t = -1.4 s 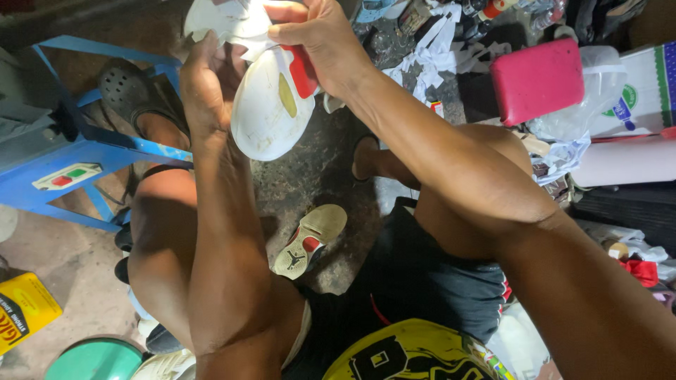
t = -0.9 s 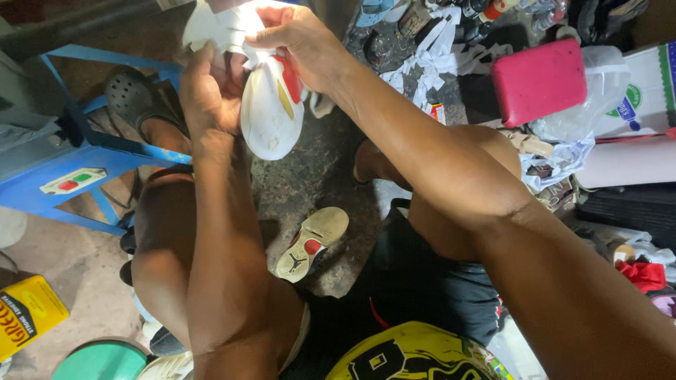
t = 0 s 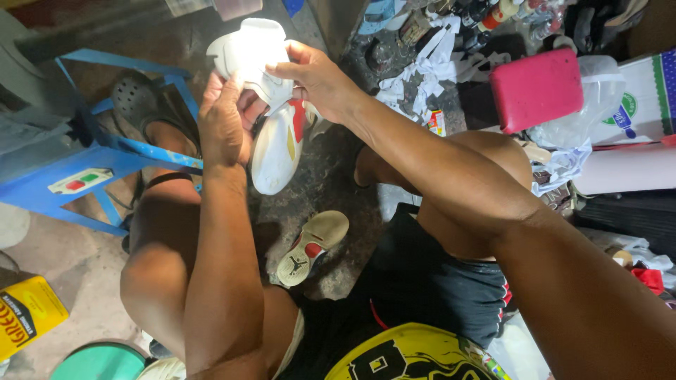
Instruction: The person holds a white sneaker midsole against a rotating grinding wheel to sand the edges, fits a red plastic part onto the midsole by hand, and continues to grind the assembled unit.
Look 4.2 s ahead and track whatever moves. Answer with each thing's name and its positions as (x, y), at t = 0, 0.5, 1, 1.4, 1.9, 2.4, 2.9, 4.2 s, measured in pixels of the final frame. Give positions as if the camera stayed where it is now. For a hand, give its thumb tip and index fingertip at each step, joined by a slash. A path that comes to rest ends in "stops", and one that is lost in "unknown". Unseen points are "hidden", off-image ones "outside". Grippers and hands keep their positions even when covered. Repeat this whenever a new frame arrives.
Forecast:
white and red sneaker with peeling outsole: (275, 118) (290, 104) (302, 103) (304, 110) (305, 131) (298, 130) (267, 103) (273, 100)
left hand: (235, 72)/(238, 58) (255, 42)/(264, 31) (251, 98)/(246, 76) (237, 68)/(246, 73) (261, 69)/(269, 83) (234, 75)/(266, 83) (229, 42)/(233, 31) (215, 54)/(217, 35)
right hand: (269, 67)/(263, 57) (292, 29)/(282, 31) (312, 26)/(302, 30) (330, 35)/(325, 42) (314, 116)/(314, 62) (292, 120)/(296, 97) (262, 58)/(270, 54) (256, 46)/(275, 53)

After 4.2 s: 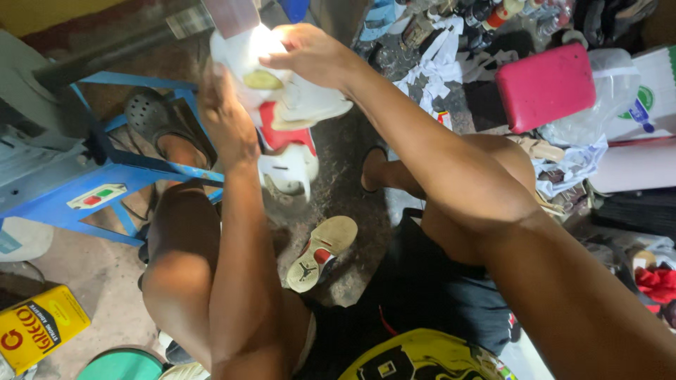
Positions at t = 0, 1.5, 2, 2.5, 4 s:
white and red sneaker with peeling outsole: (277, 111) (281, 113) (280, 100) (277, 83) (302, 149)
left hand: (219, 69)/(221, 50) (230, 69)/(240, 45) (238, 65)/(231, 38) (269, 73)/(254, 33) (271, 104)/(274, 90)
right hand: (259, 60)/(278, 65) (284, 41)/(287, 52) (291, 21)/(288, 39) (306, 5)/(300, 23) (322, 113)/(316, 103)

